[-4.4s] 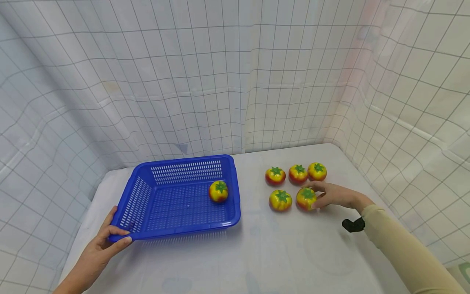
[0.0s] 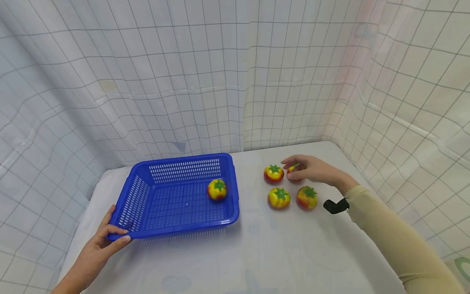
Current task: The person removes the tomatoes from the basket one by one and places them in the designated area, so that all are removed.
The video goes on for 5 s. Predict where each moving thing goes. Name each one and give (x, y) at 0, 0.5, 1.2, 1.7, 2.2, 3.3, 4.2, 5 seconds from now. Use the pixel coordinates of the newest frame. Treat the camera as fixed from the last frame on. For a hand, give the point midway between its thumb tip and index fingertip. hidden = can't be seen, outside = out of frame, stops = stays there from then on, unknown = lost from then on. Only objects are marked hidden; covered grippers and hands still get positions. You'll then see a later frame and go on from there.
right hand: (278, 170) (244, 167) (207, 172) (197, 177) (196, 184) (202, 191) (197, 195) (205, 194)

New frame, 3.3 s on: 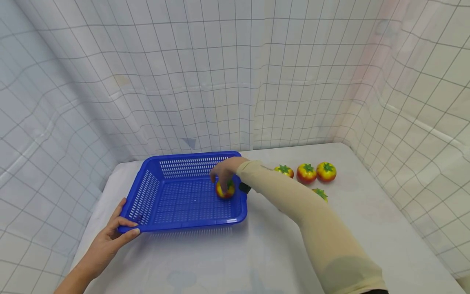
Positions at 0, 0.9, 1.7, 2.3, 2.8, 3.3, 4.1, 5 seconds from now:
red and yellow tomato: (225, 189) (221, 195) (220, 196) (219, 200) (217, 205) (216, 206) (215, 206) (214, 202)
right hand: (211, 188) (206, 192) (214, 191) (213, 196) (211, 202) (209, 204) (209, 206) (208, 202)

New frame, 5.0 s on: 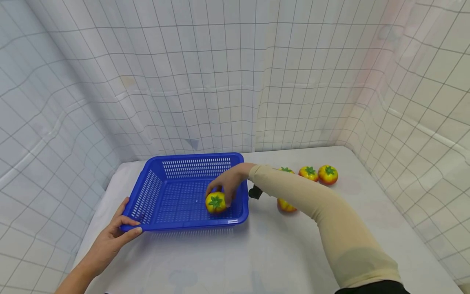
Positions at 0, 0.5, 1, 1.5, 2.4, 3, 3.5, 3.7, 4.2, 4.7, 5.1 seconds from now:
red and yellow tomato: (216, 203) (216, 197) (217, 192) (221, 184) (244, 177) (263, 177) (281, 176) (287, 176) (306, 176) (317, 178) (323, 181)
right hand: (210, 202) (210, 197) (211, 191) (215, 183) (238, 176) (258, 175) (275, 174) (282, 174) (301, 175) (310, 176) (316, 178)

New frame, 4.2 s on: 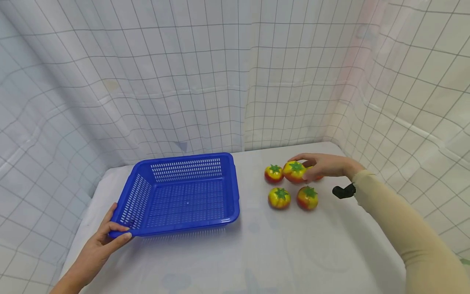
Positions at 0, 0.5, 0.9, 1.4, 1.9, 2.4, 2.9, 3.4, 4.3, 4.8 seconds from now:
red and yellow tomato: (295, 172) (305, 174) (311, 176) (318, 177) (325, 180) (331, 183) (332, 188) (331, 192) stops
right hand: (290, 171) (299, 172) (304, 174) (312, 174) (319, 176) (325, 180) (326, 186) (326, 189) stops

